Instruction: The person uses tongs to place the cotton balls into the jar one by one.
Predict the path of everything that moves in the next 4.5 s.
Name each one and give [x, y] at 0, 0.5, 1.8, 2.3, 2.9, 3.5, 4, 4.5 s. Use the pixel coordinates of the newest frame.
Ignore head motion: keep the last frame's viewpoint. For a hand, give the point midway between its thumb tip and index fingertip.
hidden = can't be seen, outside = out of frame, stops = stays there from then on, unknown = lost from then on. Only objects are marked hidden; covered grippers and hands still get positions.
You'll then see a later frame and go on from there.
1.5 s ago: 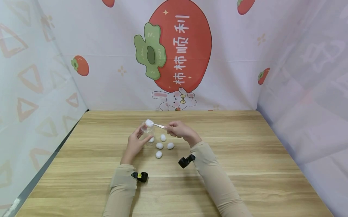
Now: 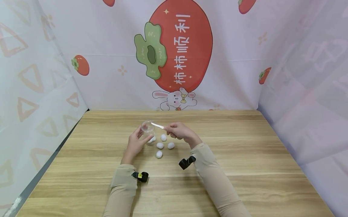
metal tweezers: [160, 127] [162, 127] [167, 138] [166, 145] [167, 150] [170, 153] stops
right hand: [166, 132] [168, 133] [172, 144] [173, 150] [174, 155] [177, 159] stops

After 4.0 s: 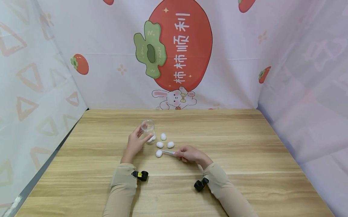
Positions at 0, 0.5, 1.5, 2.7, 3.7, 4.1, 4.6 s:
metal tweezers: [170, 153] [170, 154] [168, 154] [169, 153] [170, 146] [170, 144] [170, 142]
white cotton ball: [159, 153] [159, 153] [158, 153] [158, 151] [159, 144] [159, 142] [159, 139]
right hand: [177, 158] [176, 159] [174, 159] [175, 157] [177, 152] [177, 150] [176, 147]

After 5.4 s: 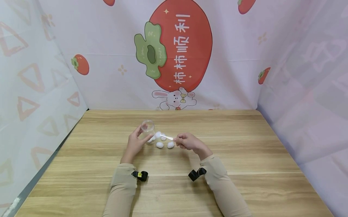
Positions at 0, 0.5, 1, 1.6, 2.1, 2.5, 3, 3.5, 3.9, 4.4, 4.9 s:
metal tweezers: [169, 138] [168, 136] [167, 134] [165, 130] [164, 128] [162, 128] [160, 127] stops
white cotton ball: [158, 135] [158, 133] [157, 131] [155, 126] [153, 125] [151, 124] [150, 124] [149, 124] [148, 124] [152, 138] [152, 138]
right hand: [176, 143] [175, 141] [175, 140] [172, 135] [171, 134] [169, 133] [167, 132] stops

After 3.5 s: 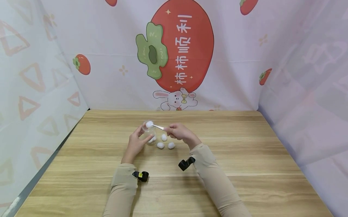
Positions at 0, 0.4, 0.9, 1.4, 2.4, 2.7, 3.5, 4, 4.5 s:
metal tweezers: [160, 127] [160, 127] [159, 127] [160, 127] [163, 130] [164, 131] [168, 133] [172, 136] [178, 137]
white cotton ball: [150, 124] [149, 124] [153, 139] [153, 139] [153, 139] [153, 139] hidden hidden hidden
right hand: [166, 133] [166, 133] [165, 133] [166, 133] [169, 137] [170, 138] [174, 140] [178, 143] [183, 143]

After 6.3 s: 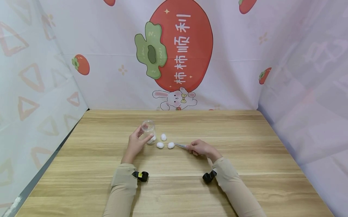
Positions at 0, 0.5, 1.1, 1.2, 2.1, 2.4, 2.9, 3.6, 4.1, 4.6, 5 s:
metal tweezers: [182, 146] [180, 147] [179, 148] [179, 148] [175, 147] [175, 148] [175, 147] [177, 146] [177, 144] [176, 141] [176, 138]
white cotton ball: [171, 145] [171, 145] [169, 145] [169, 145] [166, 145] [166, 145] [166, 144] [168, 142] [168, 140] [168, 137] [167, 134]
right hand: [188, 151] [187, 152] [185, 151] [186, 151] [181, 151] [180, 152] [181, 152] [182, 151] [183, 149] [183, 146] [182, 144]

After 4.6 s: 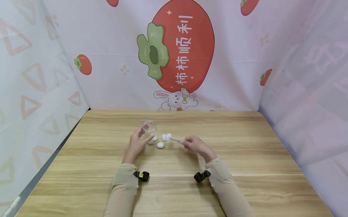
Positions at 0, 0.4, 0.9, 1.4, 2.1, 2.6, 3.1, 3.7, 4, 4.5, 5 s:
metal tweezers: [177, 141] [177, 139] [176, 136] [173, 133] [169, 128] [166, 127] [162, 127] [160, 127] [160, 127] [162, 128] [165, 130]
white cotton ball: [169, 137] [168, 134] [167, 131] [164, 127] [159, 124] [156, 122] [152, 122] [150, 125] [151, 137] stops
right hand: [184, 146] [183, 144] [182, 141] [180, 138] [175, 134] [172, 132] [168, 132] [166, 132] [166, 133] [168, 134] [172, 136]

